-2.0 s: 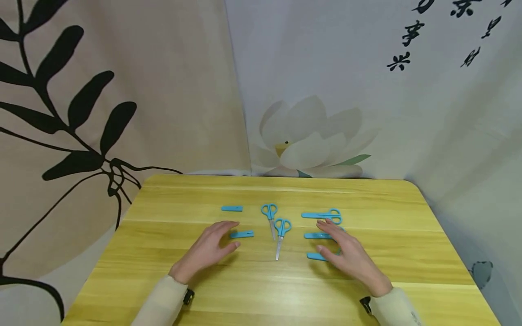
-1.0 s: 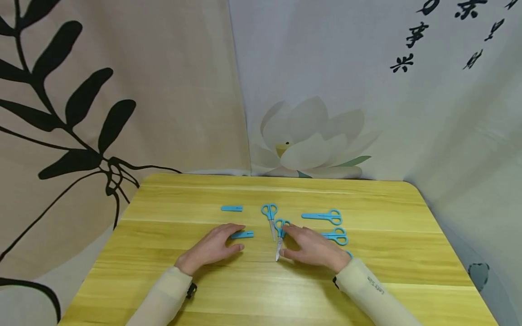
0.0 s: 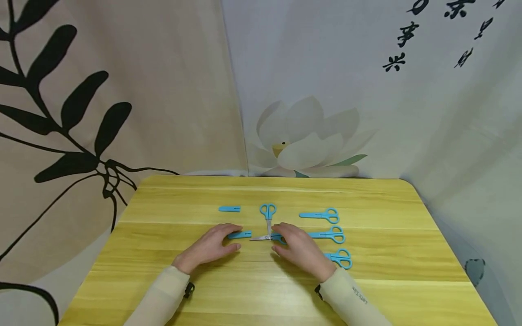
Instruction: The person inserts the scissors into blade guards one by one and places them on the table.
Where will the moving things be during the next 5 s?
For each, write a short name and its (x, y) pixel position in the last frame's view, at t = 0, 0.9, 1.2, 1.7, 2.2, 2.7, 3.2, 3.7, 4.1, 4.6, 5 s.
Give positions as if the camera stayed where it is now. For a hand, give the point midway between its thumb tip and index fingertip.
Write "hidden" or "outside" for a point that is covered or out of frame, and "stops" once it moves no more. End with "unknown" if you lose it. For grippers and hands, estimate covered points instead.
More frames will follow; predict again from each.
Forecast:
blue-handled scissors: (272, 237) (269, 247) (269, 247) (270, 248) (271, 246) (274, 247) (275, 248) (277, 246) (282, 242) (287, 240) (291, 241)
blue plastic blade guard: (240, 235) (240, 235) (240, 235) (240, 235) (240, 235) (240, 235) (241, 236) (241, 234) (244, 234) (251, 238) (253, 239)
left hand: (237, 236) (236, 236) (236, 236) (235, 236) (239, 235) (241, 235) (240, 235) (241, 235) (244, 235) (249, 240) (251, 240)
right hand: (268, 238) (263, 246) (264, 248) (266, 248) (269, 248) (272, 249) (272, 249) (274, 248) (278, 245) (284, 243) (289, 244)

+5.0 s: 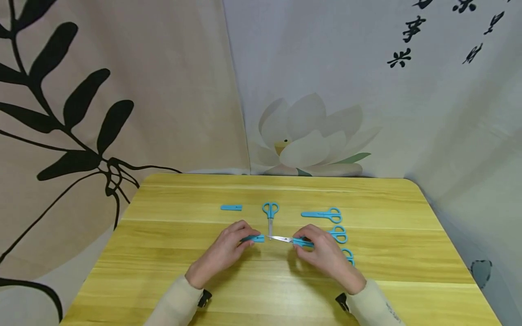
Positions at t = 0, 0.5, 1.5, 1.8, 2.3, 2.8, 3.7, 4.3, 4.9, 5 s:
blue-handled scissors: (293, 241) (293, 242) (290, 241) (288, 241) (287, 241) (285, 242) stops
left hand: (252, 239) (253, 239) (258, 240) (259, 240) stops
right hand: (290, 243) (289, 244) (285, 243) (284, 243) (283, 243) (281, 243) stops

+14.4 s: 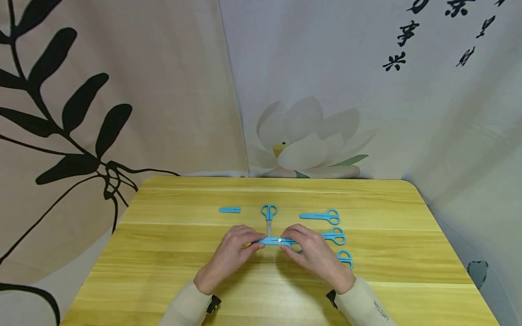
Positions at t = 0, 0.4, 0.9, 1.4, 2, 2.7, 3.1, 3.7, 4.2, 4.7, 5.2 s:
blue-handled scissors: (281, 242) (280, 242) (279, 242) (278, 243) (280, 247) (294, 246) (317, 239) (353, 232) (369, 228) stops
blue plastic blade guard: (268, 241) (269, 242) (268, 241) (268, 243) (268, 247) (282, 246) (305, 238) (340, 230) (356, 226) stops
left hand: (261, 242) (261, 242) (262, 243) (261, 244) (267, 250) (266, 239) (254, 238) (242, 234) (240, 235) (238, 235) unknown
right hand: (276, 243) (275, 243) (273, 243) (272, 244) (279, 249) (293, 247) (315, 241) (348, 233) (365, 228) (364, 226) (361, 225)

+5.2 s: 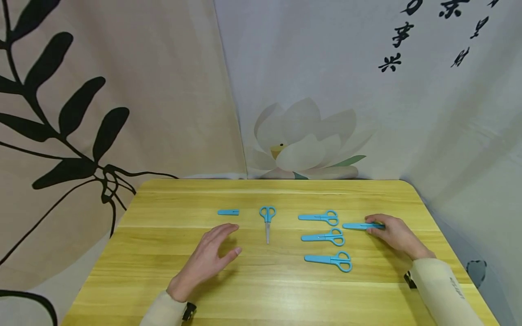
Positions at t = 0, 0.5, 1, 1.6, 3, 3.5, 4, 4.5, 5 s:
blue-handled scissors: (268, 223) (268, 223) (268, 223) (268, 223) (268, 223) (268, 223) (265, 226) (263, 236) (264, 236)
right hand: (360, 225) (360, 229) (360, 229) (364, 215) (263, 227) (256, 219) (260, 228) (259, 232) (261, 235)

